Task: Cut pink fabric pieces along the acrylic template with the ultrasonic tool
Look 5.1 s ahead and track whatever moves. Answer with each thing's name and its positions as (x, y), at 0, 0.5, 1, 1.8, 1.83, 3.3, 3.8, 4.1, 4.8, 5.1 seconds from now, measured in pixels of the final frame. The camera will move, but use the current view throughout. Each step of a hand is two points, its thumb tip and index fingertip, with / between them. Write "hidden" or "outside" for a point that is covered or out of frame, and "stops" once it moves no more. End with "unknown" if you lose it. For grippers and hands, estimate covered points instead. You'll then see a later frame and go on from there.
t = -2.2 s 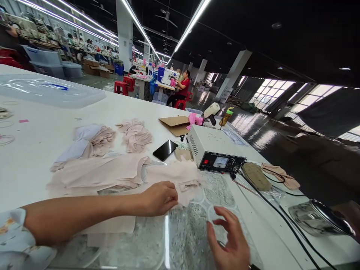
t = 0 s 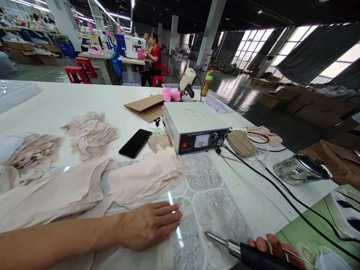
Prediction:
black handheld ultrasonic tool: hidden (263, 244) (252, 233) (251, 230) (251, 230) (239, 230) (229, 228) (232, 228) (237, 240) (247, 245)
sheer pink fabric piece: (143, 251) (144, 253) (145, 252) hidden hidden (142, 255) (142, 255) (140, 255) stops

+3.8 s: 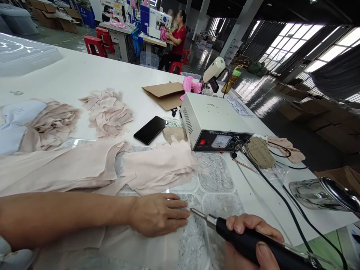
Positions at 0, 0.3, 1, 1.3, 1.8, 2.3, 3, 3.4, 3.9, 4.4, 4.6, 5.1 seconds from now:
black handheld ultrasonic tool: (259, 245) (263, 246) (268, 259) (277, 266) outside outside outside outside outside outside outside outside
sheer pink fabric piece: (151, 241) (149, 241) (149, 242) (149, 243) (150, 252) (159, 252) (166, 244) (171, 236) (172, 234) (165, 221) (164, 218) (163, 216)
left hand: (179, 230)/(187, 224) (180, 229)/(188, 224) (179, 228)/(188, 224) (179, 229)/(188, 226) (172, 241)/(185, 233) (153, 244)/(155, 245) (171, 235)/(180, 232) (180, 241)/(188, 235) (179, 254)/(194, 247) (180, 263)/(195, 246) (178, 261)/(196, 246) outside/(196, 246)
right hand: (260, 240)/(259, 235) (258, 236)/(258, 235) (267, 250)/(265, 250) (276, 256)/(273, 253) (272, 251)/(272, 242) (277, 259)/(280, 253) outside/(289, 265) outside outside outside outside outside

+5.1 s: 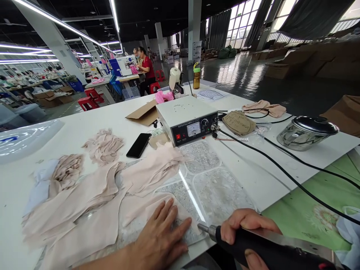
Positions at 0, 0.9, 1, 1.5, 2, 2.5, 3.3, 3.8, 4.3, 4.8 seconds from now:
black handheld ultrasonic tool: (270, 251) (248, 233) (245, 231) (236, 227) (227, 218) (217, 211) (211, 204) (210, 202) (229, 208) (261, 238)
sheer pink fabric piece: (160, 206) (157, 210) (156, 210) (156, 210) (156, 210) (155, 210) (154, 210) (154, 209) (156, 210) (162, 214)
left hand: (184, 247)/(190, 220) (190, 255)/(192, 220) (190, 255)/(192, 219) (191, 257)/(192, 221) (192, 257)/(191, 221) (192, 258)/(190, 221) (192, 258)/(190, 222) (192, 259)/(190, 222) (186, 250)/(188, 221) (171, 197)/(172, 200)
right hand: (246, 240)/(247, 230) (230, 221)/(230, 213) (228, 220)/(229, 212) (221, 217)/(222, 216) (213, 208)/(214, 204) (206, 202)/(207, 200) (199, 196)/(201, 194) (197, 194)/(200, 191) (218, 199)/(220, 193) (263, 228)/(262, 222)

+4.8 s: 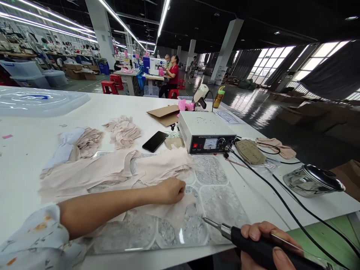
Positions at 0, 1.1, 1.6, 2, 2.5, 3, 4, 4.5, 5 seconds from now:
black handheld ultrasonic tool: (270, 253) outside outside outside outside (280, 266) outside (282, 267) (281, 264)
sheer pink fabric piece: (169, 208) (165, 163) stops
sheer pink fabric piece: (98, 214) (162, 211) (163, 210) (163, 211) (160, 211) (157, 212) stops
left hand: (179, 196)/(180, 199) (196, 204)/(199, 208) (199, 202)/(200, 209) (198, 202)/(199, 209) (198, 214)/(202, 219) (196, 216)/(197, 218) stops
right hand: (273, 244)/(273, 240) (286, 260)/(281, 247) (286, 264)/(281, 251) (288, 266)/(283, 252) (282, 262)/(277, 250) (282, 264)/(278, 252) (287, 265)/(282, 255) (282, 261)/(277, 249) (276, 252)/(273, 248)

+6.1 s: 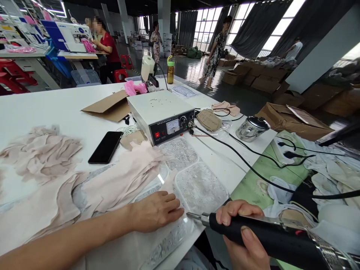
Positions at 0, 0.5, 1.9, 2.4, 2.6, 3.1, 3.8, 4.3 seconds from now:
black handheld ultrasonic tool: (262, 237) (262, 236) (253, 229) (252, 228) (251, 227) (247, 222) (251, 227) (247, 223)
left hand: (177, 214)/(182, 212) (173, 211)/(182, 209) (173, 211)/(180, 207) (173, 212)/(181, 208) (173, 214)/(181, 210) (174, 214)/(181, 209) (173, 212)/(180, 208) (166, 208)/(175, 202)
right hand: (248, 226)/(244, 218) (248, 223)/(243, 215) (246, 223)/(241, 215) (244, 221)/(240, 216) (244, 220)/(241, 217) (239, 214)/(236, 209) (244, 218)/(241, 213) (240, 214)/(236, 210)

